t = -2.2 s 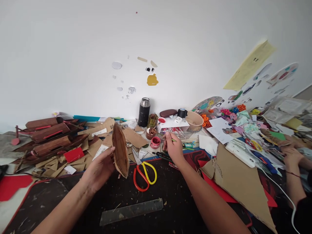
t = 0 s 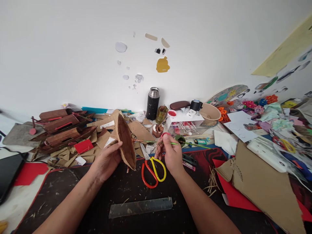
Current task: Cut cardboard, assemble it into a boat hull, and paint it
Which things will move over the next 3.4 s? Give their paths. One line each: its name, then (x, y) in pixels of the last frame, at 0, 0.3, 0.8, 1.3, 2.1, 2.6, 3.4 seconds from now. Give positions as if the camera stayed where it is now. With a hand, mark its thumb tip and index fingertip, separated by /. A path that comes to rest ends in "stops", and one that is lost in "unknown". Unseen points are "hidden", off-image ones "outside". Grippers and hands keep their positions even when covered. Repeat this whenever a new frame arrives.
brown cardboard boat hull: (126, 142) (125, 141) (125, 141) (126, 141) (125, 146) (122, 150) hidden
left hand: (125, 142)/(127, 136) (124, 142)/(126, 136) (124, 142)/(126, 136) (125, 143)/(127, 136) (122, 142)/(123, 137) (119, 144)/(126, 139) unknown
right hand: (165, 133)/(159, 145) (166, 134)/(160, 146) (167, 134)/(159, 146) (167, 135)/(158, 147) (163, 138)/(158, 152) (162, 137)/(158, 151) (170, 134)/(165, 149)

